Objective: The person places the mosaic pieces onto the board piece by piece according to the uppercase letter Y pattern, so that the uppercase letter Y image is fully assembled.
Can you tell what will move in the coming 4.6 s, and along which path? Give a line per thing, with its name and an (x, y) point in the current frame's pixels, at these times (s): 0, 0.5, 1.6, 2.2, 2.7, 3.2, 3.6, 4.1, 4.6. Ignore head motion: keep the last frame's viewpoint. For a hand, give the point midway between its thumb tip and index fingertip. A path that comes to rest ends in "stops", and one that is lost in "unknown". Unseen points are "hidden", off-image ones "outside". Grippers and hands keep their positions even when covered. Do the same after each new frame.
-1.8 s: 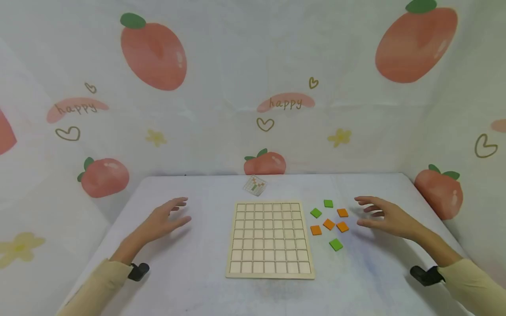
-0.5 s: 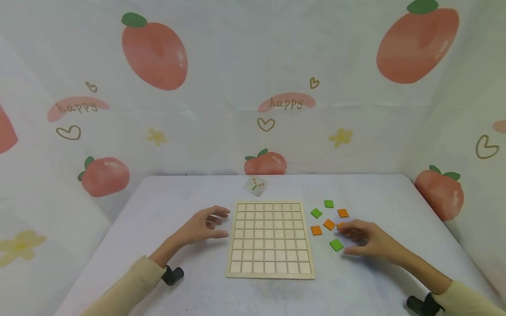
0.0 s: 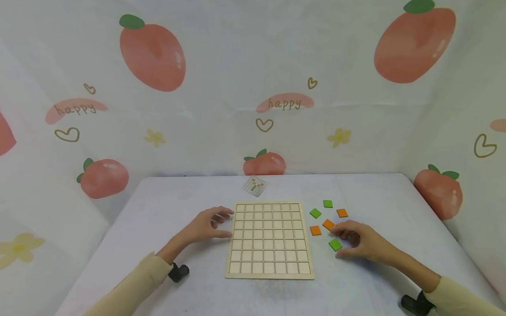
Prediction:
green square mosaic tile: (335, 245) (335, 245) (336, 243) (331, 241) (326, 237) (323, 234) (315, 237) (305, 238) (287, 247)
right hand: (334, 246) (332, 247) (334, 247) (330, 245) (324, 242) (322, 238) (313, 240) (303, 244) (285, 252)

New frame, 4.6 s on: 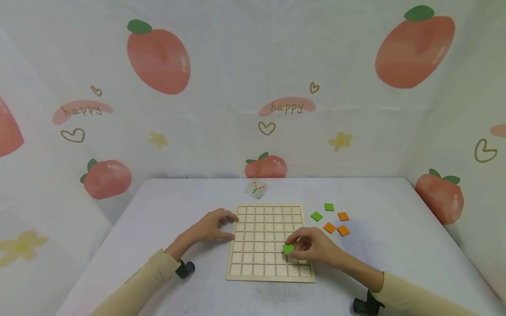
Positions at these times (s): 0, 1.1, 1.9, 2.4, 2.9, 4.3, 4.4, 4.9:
green square mosaic tile: (289, 249) (271, 255) stops
right hand: (286, 253) (266, 260) (264, 261) (264, 262) (271, 260) (315, 220) (314, 220) (311, 219)

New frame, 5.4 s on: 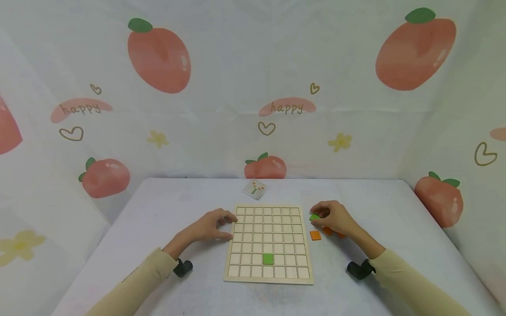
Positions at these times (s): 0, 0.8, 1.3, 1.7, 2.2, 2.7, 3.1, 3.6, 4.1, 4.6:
green square mosaic tile: (315, 218) (310, 217) (304, 219) (296, 227) (284, 237) (274, 244) (269, 246) stops
right hand: (309, 219) (306, 219) (301, 222) (293, 230) (281, 242) (269, 249) (263, 250) stops

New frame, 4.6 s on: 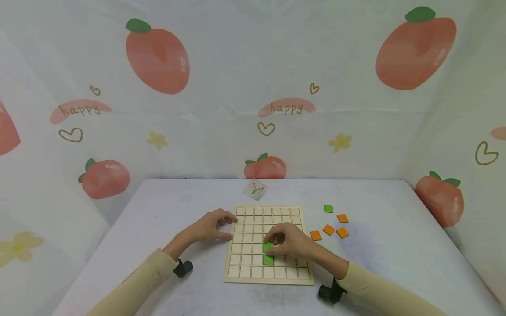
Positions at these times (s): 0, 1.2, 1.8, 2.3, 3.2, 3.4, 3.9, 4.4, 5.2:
green square mosaic tile: (328, 209) (328, 209) (328, 209) (328, 209) (328, 209) (328, 210) (327, 211) (323, 217) (300, 228)
right hand: (263, 251) (319, 233) (332, 216) (329, 210) (325, 212) (325, 212) (325, 214) (320, 222) (297, 231)

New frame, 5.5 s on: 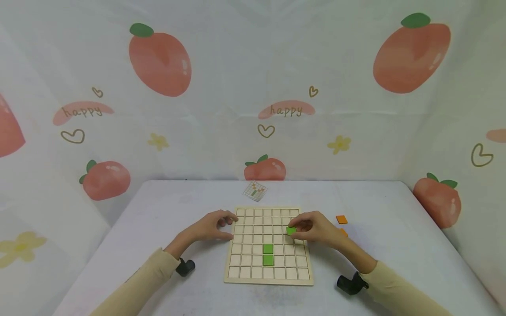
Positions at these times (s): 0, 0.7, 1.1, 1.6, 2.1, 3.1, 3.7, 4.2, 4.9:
green square mosaic tile: (291, 231) (278, 235) (272, 235) (268, 237) stops
right hand: (289, 234) (275, 238) (268, 239) (264, 240) (264, 241) (280, 236) (304, 233) (319, 232) (340, 235)

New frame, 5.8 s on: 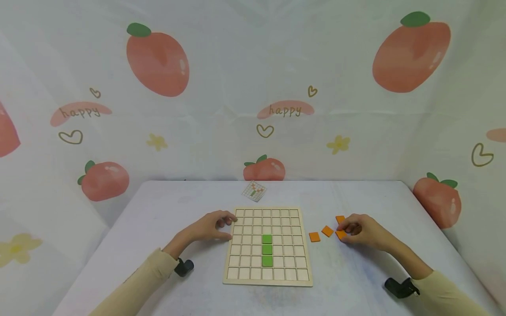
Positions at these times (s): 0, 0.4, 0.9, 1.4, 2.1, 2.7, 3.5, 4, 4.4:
orange square mosaic tile: (341, 234) (341, 234) (342, 230) (332, 225) (316, 219) (292, 220) (263, 220) (255, 221) (249, 220)
right hand: (339, 237) (340, 238) (341, 234) (331, 228) (314, 223) (290, 224) (260, 224) (251, 223) (245, 222)

